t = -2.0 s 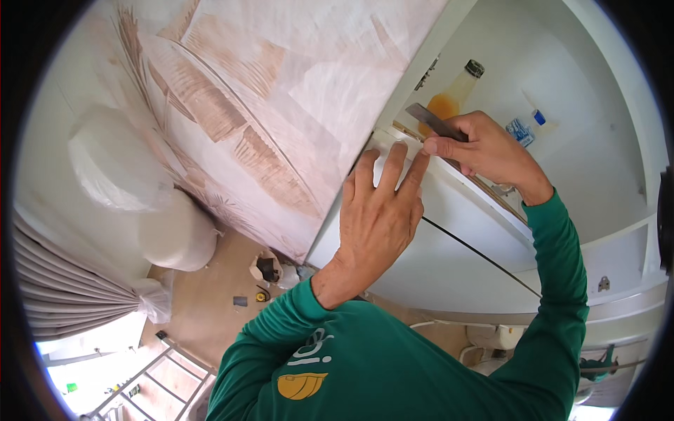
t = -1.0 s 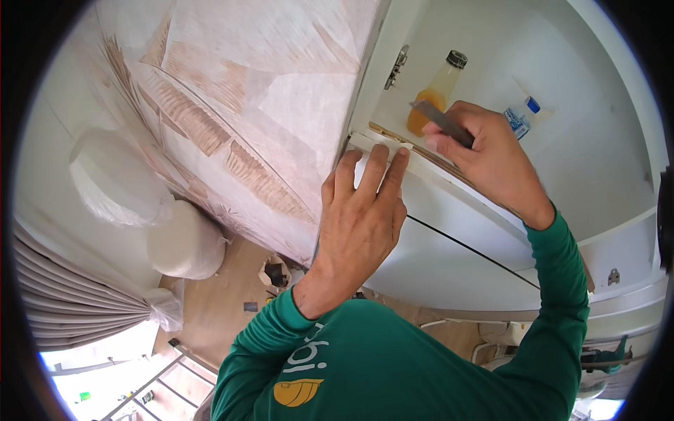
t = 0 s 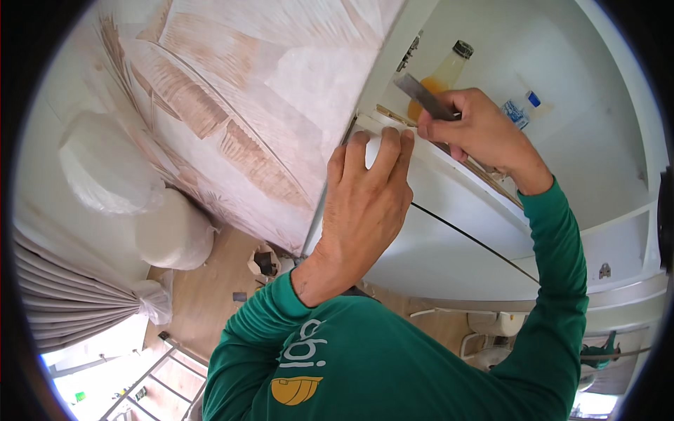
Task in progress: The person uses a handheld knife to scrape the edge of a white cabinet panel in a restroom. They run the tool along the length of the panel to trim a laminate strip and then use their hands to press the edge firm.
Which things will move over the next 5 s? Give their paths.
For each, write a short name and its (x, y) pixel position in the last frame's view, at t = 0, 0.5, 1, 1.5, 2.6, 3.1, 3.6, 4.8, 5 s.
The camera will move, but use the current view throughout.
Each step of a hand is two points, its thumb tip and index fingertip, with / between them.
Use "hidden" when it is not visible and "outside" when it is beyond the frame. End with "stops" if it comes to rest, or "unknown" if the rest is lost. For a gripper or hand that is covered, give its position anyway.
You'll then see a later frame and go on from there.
wooden-handled chisel knife: (453, 123) (458, 122) (477, 162) (459, 148) (482, 155) (518, 153) (521, 249) (392, 111) (371, 93)
left hand: (395, 180)/(403, 135) (388, 175)/(405, 133) (392, 163)/(408, 132) (428, 150)/(387, 107) (392, 115)/(400, 111) (371, 120)/(395, 118) (371, 126)/(411, 101) (405, 148)/(382, 68) (394, 105)/(323, 39)
right hand: (422, 128)/(429, 132) (426, 125)/(433, 121) (468, 158)/(456, 139) (450, 143)/(437, 130) (477, 151)/(477, 148) (518, 150)/(512, 140) (545, 230)/(506, 217) (474, 199)/(526, 51) (412, 134)/(403, 96)

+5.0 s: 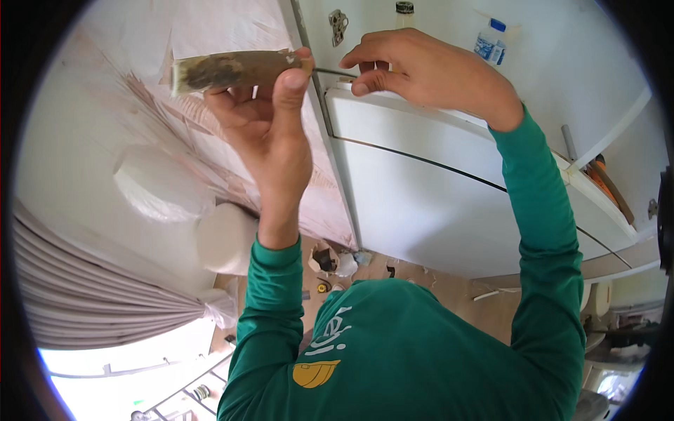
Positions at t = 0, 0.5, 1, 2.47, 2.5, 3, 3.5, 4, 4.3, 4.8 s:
wooden-handled chisel knife: (290, 67) (317, 106) (301, 128) (289, 113) (290, 113) (287, 112) (301, 119) (301, 121) (301, 123) (313, 126)
left hand: (298, 67)/(253, 51) (325, 127)/(267, 121) (280, 194)/(246, 135) (269, 127)/(262, 115) (269, 127)/(262, 115) (267, 126)/(263, 112) (281, 135)/(274, 117) (283, 141)/(275, 121) (284, 139)/(277, 122) (295, 148)/(288, 124)
right hand: (356, 85)/(351, 62) (363, 110)/(363, 100) (319, 97)/(298, 119) (321, 87)/(313, 130) (322, 86)/(313, 130) (323, 84)/(307, 125) (333, 90)/(315, 123) (329, 91)/(316, 129) (330, 93)/(311, 126) (344, 94)/(321, 126)

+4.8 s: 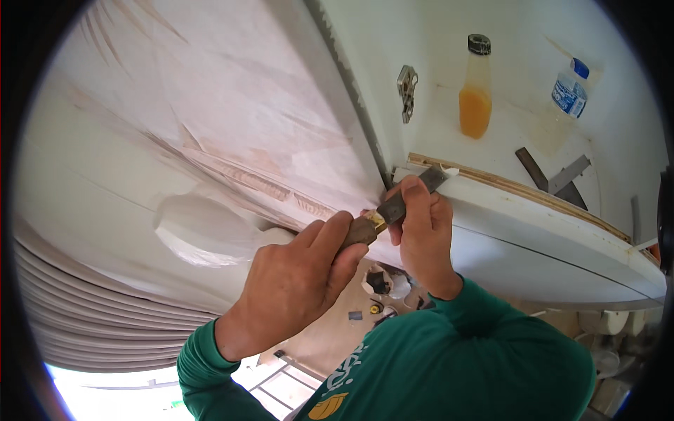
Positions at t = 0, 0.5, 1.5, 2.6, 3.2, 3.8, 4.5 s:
wooden-handled chisel knife: (376, 220) (370, 221) (374, 228) (392, 222) (536, 275) (516, 301) (544, 192)
left hand: (358, 251)/(347, 219) (355, 254)/(342, 222) (360, 260)/(349, 239) (377, 255)/(361, 236) (463, 220)/(453, 200) (440, 152)/(437, 156) (437, 136)/(432, 138)
right hand: (410, 173)/(384, 212) (395, 177)/(385, 228) (390, 176)/(382, 223) (410, 171)/(391, 218) (557, 259)/(516, 270) (512, 300)/(506, 301) (545, 208)/(526, 170)

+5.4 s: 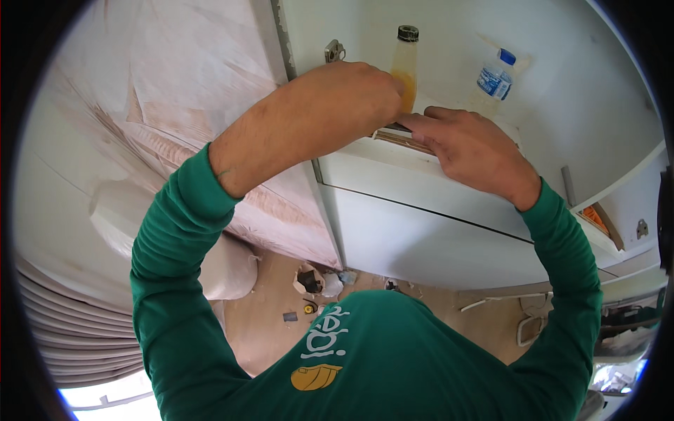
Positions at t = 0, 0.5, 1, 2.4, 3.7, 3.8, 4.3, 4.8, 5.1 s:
wooden-handled chisel knife: (437, 135) (443, 142) (441, 146) (433, 149) (426, 146) (425, 148) (409, 141) (396, 139) (431, 142)
left hand: (362, 112)/(357, 115) (359, 120)/(356, 123) (367, 121)/(361, 123) (413, 242)/(412, 219) (457, 188)/(443, 168) (475, 184)/(455, 152) (455, 194)/(434, 139) (447, 180)/(425, 137) (485, 186)/(459, 150)
right hand: (422, 141)/(403, 121) (451, 150)/(420, 128) (444, 152)/(415, 131) (437, 165)/(414, 136) (435, 172)/(415, 141) (436, 178)/(423, 148) (422, 175)/(422, 154) (418, 169)/(412, 148) (445, 169)/(436, 149)

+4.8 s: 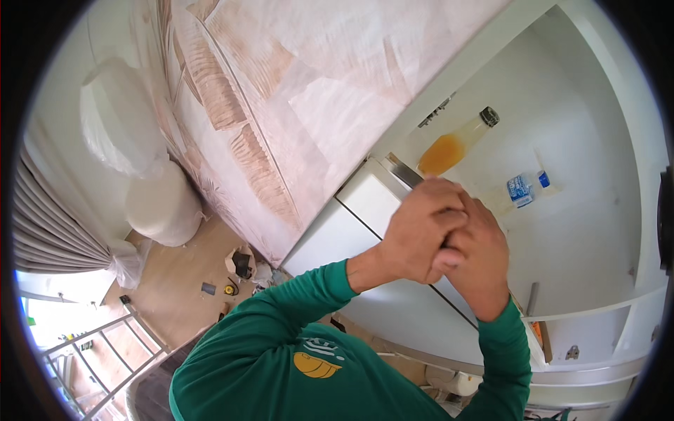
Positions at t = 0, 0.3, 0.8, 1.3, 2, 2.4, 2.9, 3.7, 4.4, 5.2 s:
wooden-handled chisel knife: (434, 198) (457, 215) (458, 221) (474, 238) (333, 212) (293, 220) (309, 178) (304, 178) (304, 181) (317, 192)
left hand: (465, 258)/(463, 213) (483, 274)/(477, 236) (492, 278)/(484, 234) (462, 259)/(483, 229) (341, 219)/(347, 208) (287, 327)/(253, 200) (287, 200)/(285, 162) (277, 194)/(260, 168) (267, 206)/(272, 165) (285, 220)/(281, 178)
right hand: (433, 230)/(438, 211) (453, 242)/(455, 222) (459, 248)/(464, 234) (479, 251)/(475, 229) (350, 242)/(354, 195) (321, 212)/(325, 201) (365, 200)/(311, 190) (345, 155)/(315, 210) (349, 160)/(307, 196) (362, 166)/(323, 188)

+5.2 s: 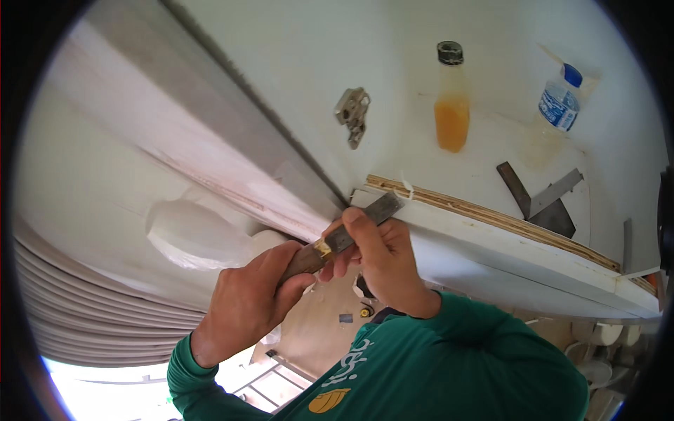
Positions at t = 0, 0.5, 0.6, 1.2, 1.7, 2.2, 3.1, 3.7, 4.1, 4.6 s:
wooden-handled chisel knife: (323, 248) (341, 250) (332, 255) (314, 248) (317, 249) (326, 247) (330, 254) (324, 247) (334, 252) (398, 273)
left hand: (309, 281)/(296, 249) (321, 278)/(311, 248) (314, 284)/(303, 255) (299, 275)/(287, 248) (305, 280)/(292, 254) (312, 280)/(299, 246) (315, 281)/(303, 249) (312, 276)/(299, 248) (316, 283)/(307, 250) (375, 316)/(387, 278)
right hand: (347, 207)/(326, 242) (365, 212)/(342, 244) (356, 216)/(331, 250) (341, 206)/(322, 248) (345, 213)/(323, 248) (354, 208)/(327, 242) (359, 218)/(332, 247) (350, 211)/(326, 245) (358, 212)/(333, 249) (397, 291)/(386, 272)

